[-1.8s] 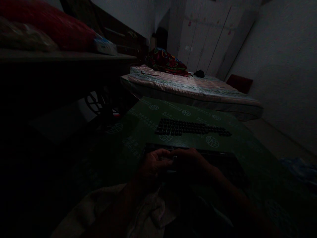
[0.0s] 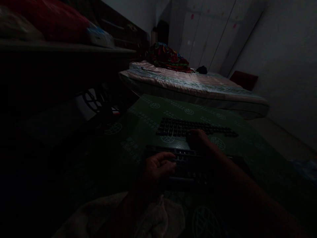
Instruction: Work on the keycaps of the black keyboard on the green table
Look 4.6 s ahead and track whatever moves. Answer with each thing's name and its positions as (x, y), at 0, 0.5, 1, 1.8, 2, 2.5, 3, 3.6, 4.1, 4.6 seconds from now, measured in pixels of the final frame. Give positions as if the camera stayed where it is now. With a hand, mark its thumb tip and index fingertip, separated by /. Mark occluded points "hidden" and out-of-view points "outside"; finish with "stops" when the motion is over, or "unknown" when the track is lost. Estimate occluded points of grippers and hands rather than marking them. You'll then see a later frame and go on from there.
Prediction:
wire keycap puller: hidden hidden hidden (201, 157) (199, 157) (198, 153) (196, 152) (198, 153) (205, 151) (206, 152)
left hand: (176, 163)/(174, 158) (176, 164)/(175, 158) (176, 164)/(175, 158) (187, 176)/(189, 172) (187, 177)/(189, 176) (188, 173)/(184, 176) (184, 173)/(186, 172) (183, 175)/(186, 174) (187, 173)/(192, 169) (188, 172)/(191, 167)
right hand: (189, 138)/(186, 136) (189, 137)/(186, 136) (210, 130)/(203, 138) (196, 167)/(194, 167) (195, 168)/(193, 169) (191, 168)/(190, 167) (188, 168)/(189, 170) (192, 163)/(192, 167) (196, 159)/(195, 161) (195, 160)/(193, 161)

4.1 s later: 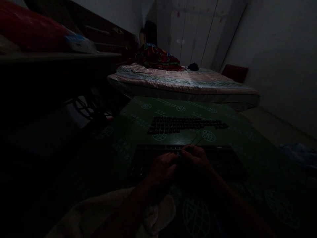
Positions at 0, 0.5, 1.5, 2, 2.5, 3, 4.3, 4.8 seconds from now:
wire keycap puller: (191, 145) (191, 145) hidden hidden hidden hidden hidden (203, 141)
black keycap: hidden (177, 155) (173, 154) (177, 146) (180, 138) (181, 132) stops
left hand: (176, 167)/(181, 163) (176, 166)/(179, 161) (172, 158)/(172, 146) (172, 156)/(170, 144) (168, 156)/(169, 148) (169, 156)/(170, 149) (170, 157)/(171, 150) (177, 163)/(178, 154)
right hand: (182, 153)/(182, 156) (180, 154)/(181, 155) (176, 160)/(171, 156) (180, 146)/(178, 146) unknown

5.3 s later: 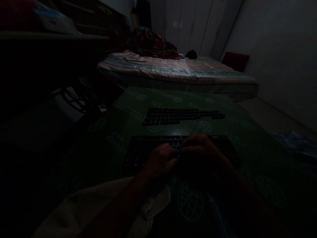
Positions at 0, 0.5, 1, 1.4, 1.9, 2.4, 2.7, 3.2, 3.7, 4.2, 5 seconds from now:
wire keycap puller: (191, 137) (185, 137) (184, 138) (183, 138) (182, 139) (181, 138) (182, 134) (184, 134) (189, 132) (187, 133) hidden
black keycap: hidden hidden hidden hidden hidden hidden hidden hidden hidden (175, 141) (167, 144)
left hand: (176, 160)/(178, 159) (175, 161)/(178, 159) (174, 161)/(177, 160) (175, 161)/(178, 160) (174, 161)/(176, 160) (173, 158)/(173, 159) (172, 158)/(174, 157) (174, 157)/(178, 155) (175, 156)/(179, 154) (173, 152)/(176, 148) (167, 147)/(165, 143)
right hand: (182, 151)/(182, 151) (180, 152)/(180, 152) (178, 153)/(179, 154) (177, 153)/(180, 155) (176, 153)/(178, 155) (175, 151)/(178, 155) (175, 147)/(175, 151) (177, 144)/(177, 148) (179, 142)/(180, 146) (177, 140)/(177, 143) (172, 150)/(165, 146)

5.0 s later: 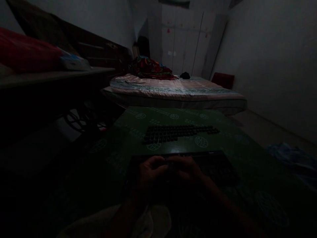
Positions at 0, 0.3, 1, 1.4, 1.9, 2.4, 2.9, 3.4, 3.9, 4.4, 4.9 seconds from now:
wire keycap puller: hidden hidden hidden hidden hidden hidden hidden (198, 151) (195, 155) (188, 156) (186, 154)
black keycap: (167, 163) (167, 163) (170, 151) (180, 140) stops
left hand: (168, 167)/(165, 162) (168, 168)/(163, 164) (166, 163)/(163, 160) (165, 164)/(163, 162) (166, 165)/(165, 164) (166, 165)/(165, 164) (167, 167)/(166, 164) (174, 171)/(172, 169) (177, 172)/(178, 171) (180, 177)/(182, 178) (178, 177)/(180, 176)
right hand: (172, 169)/(166, 165) (171, 171)/(166, 165) (173, 154)/(170, 152) (182, 141)/(180, 141) (182, 140)/(179, 140) (181, 140)/(179, 140) (190, 131)/(186, 137) (188, 161)/(188, 163) (190, 169)/(188, 168) (184, 172)/(184, 172) (182, 172)/(183, 172)

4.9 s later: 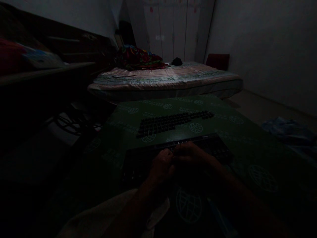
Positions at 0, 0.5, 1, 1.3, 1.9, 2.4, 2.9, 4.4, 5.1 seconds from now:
wire keycap puller: (178, 142) (180, 140) (180, 140) (180, 140) (184, 138) (179, 142) hidden hidden hidden
black keycap: hidden hidden hidden hidden hidden (170, 149) (164, 151) (177, 127) (177, 126)
left hand: (173, 165)/(175, 163) (174, 163)/(176, 163) (175, 163)/(178, 161) (175, 162)/(179, 160) (175, 158)/(179, 155) (169, 155)/(169, 149) (164, 154)/(161, 147) (166, 156)/(166, 153) (167, 157)/(167, 154)
right hand: (174, 160)/(176, 160) (175, 154)/(178, 158) (176, 151)/(177, 155) (176, 150)/(178, 153) (176, 149)/(177, 151) (174, 151)/(172, 151) (169, 159)/(162, 153) (178, 129)/(175, 128) (185, 118)/(183, 123)

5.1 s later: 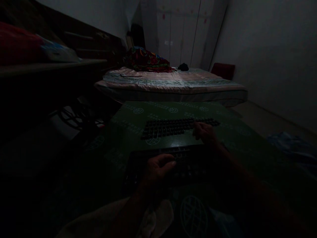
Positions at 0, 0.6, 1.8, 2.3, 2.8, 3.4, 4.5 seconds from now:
wire keycap puller: hidden (199, 144) (190, 150) (191, 149) (191, 149) (190, 154) (193, 152)
left hand: (175, 163)/(174, 160) (180, 166)/(179, 163) (180, 168)/(180, 165) (175, 161)/(174, 159) (183, 164)/(184, 166) (186, 169)/(186, 172) (190, 164)/(191, 160)
right hand: (194, 124)/(190, 128) (194, 154)/(191, 155) (189, 165)/(187, 164) (187, 165)/(188, 166) (187, 164)/(187, 167) (188, 161)/(190, 165) (190, 156)/(191, 157)

